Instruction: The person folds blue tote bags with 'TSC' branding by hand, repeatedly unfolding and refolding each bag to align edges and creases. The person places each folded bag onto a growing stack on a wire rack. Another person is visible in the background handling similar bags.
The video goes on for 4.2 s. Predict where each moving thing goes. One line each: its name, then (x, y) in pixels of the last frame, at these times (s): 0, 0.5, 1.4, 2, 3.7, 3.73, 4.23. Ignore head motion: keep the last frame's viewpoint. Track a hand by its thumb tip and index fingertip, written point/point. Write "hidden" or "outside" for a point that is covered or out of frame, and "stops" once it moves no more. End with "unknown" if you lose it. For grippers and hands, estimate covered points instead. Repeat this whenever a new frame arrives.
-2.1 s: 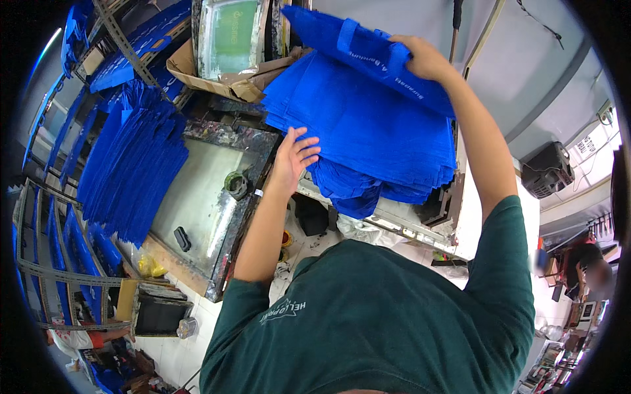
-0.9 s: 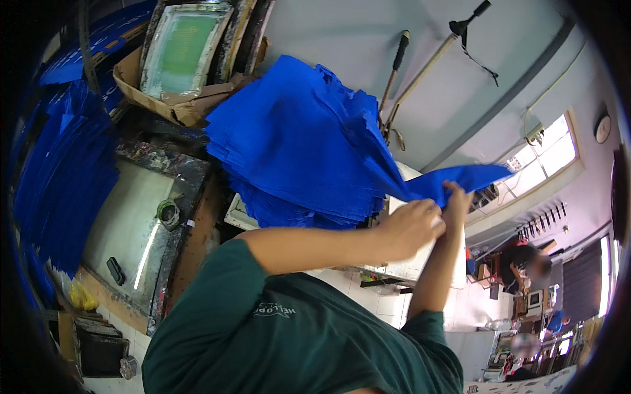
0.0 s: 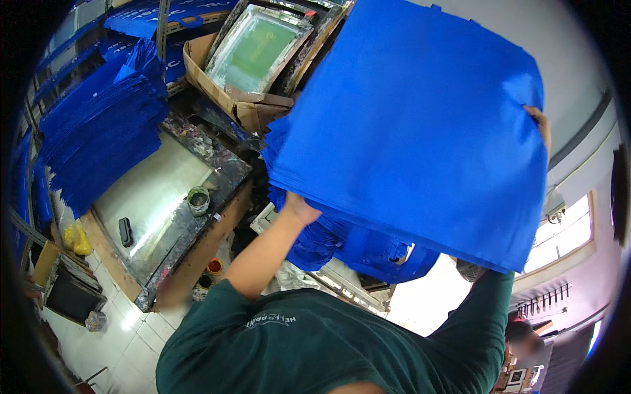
blue tote bag: (414, 133) (353, 169) (366, 162) (366, 162) hidden hidden hidden
blue tote bag: hidden hidden (321, 208) (312, 201) (258, 196) (279, 182) (363, 187)
left hand: (307, 171)/(328, 157) (320, 195)/(281, 175) (307, 224)/(304, 227) (295, 184)/(289, 190) outside (324, 32)/outside (306, 222)/(332, 185)
right hand: (521, 105)/(511, 104) (411, 165)/(426, 147) (343, 189)/(334, 177) (341, 196)/(335, 179) (336, 57)/(361, 14) (358, 72)/(376, 36) (412, 170)/(415, 156)

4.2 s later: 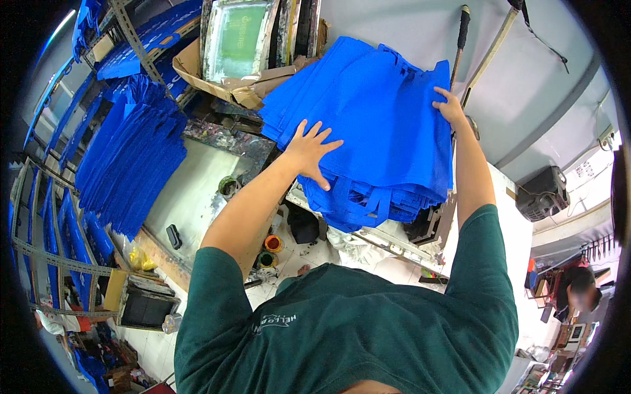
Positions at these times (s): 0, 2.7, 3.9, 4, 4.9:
blue tote bag: hidden (157, 179) (379, 116) (385, 124) (379, 118)
stack of blue tote bags: (360, 143) (360, 143) (360, 143) (360, 143) (368, 129)
left hand: (323, 185)/(341, 140) (86, 66)/(96, 47) (341, 83)/(336, 46) (353, 148)/(350, 115) (326, 200)/(359, 203)
right hand: (435, 102)/(435, 86) (179, 153)/(169, 140) (443, 136)/(454, 136) (438, 142)/(441, 147) (419, 128)/(417, 128)

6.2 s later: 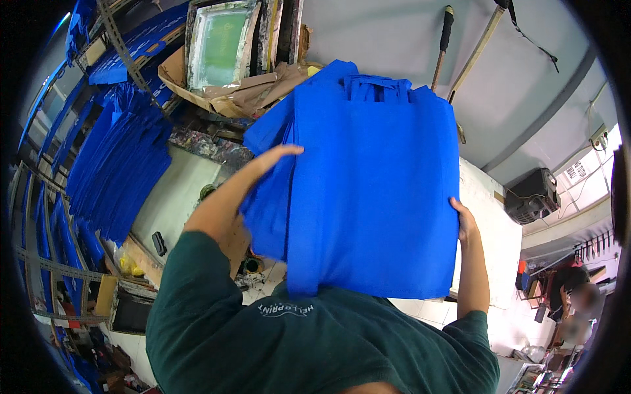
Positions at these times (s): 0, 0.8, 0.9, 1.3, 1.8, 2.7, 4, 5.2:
stack of blue tote bags: (363, 187) (372, 185) (370, 188) (292, 189) (91, 339) hidden hidden hidden
left hand: (299, 149)/(304, 155) (320, 171)/(324, 169) (323, 179)/(324, 165) (223, 253)/(194, 194) outside/(108, 388) unknown
right hand: (450, 200)/(444, 193) (445, 185)/(438, 174) (444, 180)/(437, 164) (402, 168)/(397, 148) (117, 300)/(108, 280) unknown

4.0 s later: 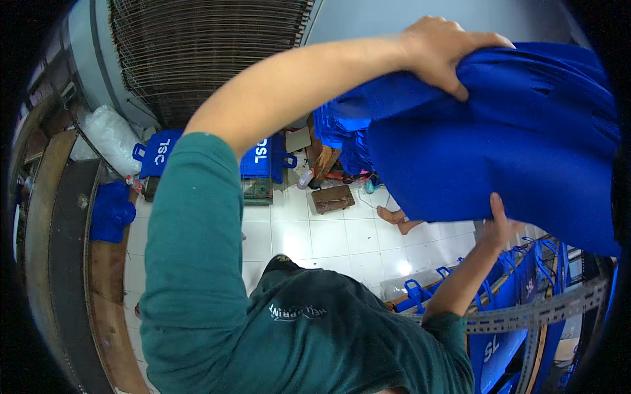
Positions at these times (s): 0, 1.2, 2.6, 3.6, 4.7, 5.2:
stack of blue tote bags: (493, 138) (363, 119) (350, 116) stops
blue tote bag with white logo: hidden (416, 85) (391, 66) (339, 72) (178, 60) (131, 106)
red chair with metal frame: hidden hidden hidden (191, 253) (166, 187) (201, 242)
left hand: (455, 87)/(502, 48) (377, 81)/(396, 93) (340, 84)/(332, 82) (177, 310)/(155, 324) (112, 147)/(138, 132) (91, 139)/(92, 138)
right hand: (490, 193)/(521, 180) (339, 81)/(340, 87) (397, 99)/(388, 97) (357, 50)/(355, 50) (176, 62)/(174, 65) (198, 177)/(195, 176)

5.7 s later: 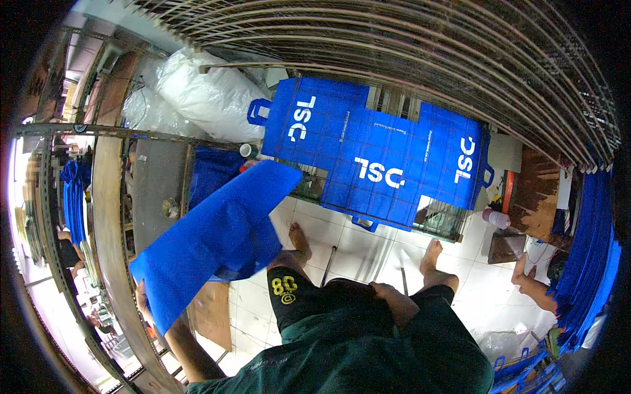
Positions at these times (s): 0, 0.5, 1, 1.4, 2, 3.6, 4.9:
blue tote bag with white logo: (212, 241) (248, 264) (343, 220) (374, 262) (377, 227) (382, 168) (381, 168)
left hand: (139, 284)/(145, 271) (173, 258)/(166, 229) (274, 272)/(278, 256) (288, 264)/(298, 247) (295, 210)/(307, 202) (324, 190)/(322, 179) (325, 189)/(323, 180)
right hand: (363, 298)/(365, 286) (368, 283)/(370, 271) (442, 246)/(419, 227) (461, 285)/(465, 260) (462, 252)/(462, 228) (418, 221)/(420, 219) (419, 218)/(421, 215)

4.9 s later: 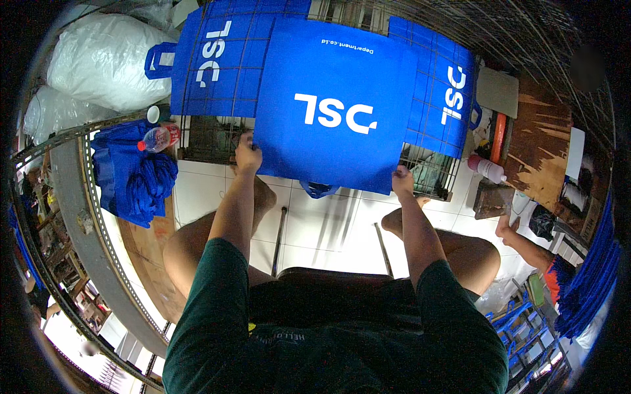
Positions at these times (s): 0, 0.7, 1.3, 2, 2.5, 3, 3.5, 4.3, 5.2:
blue tote bag with white logo: hidden hidden hidden hidden outside outside (133, 313) (144, 305) (150, 74)
left hand: (256, 147)/(251, 134) (494, 383)/(534, 344) outside (325, 313)/(335, 275) (254, 197)/(316, 157) (150, 320)/(168, 274) unknown
right hand: (393, 172)/(394, 167) (448, 170)/(444, 166) unknown

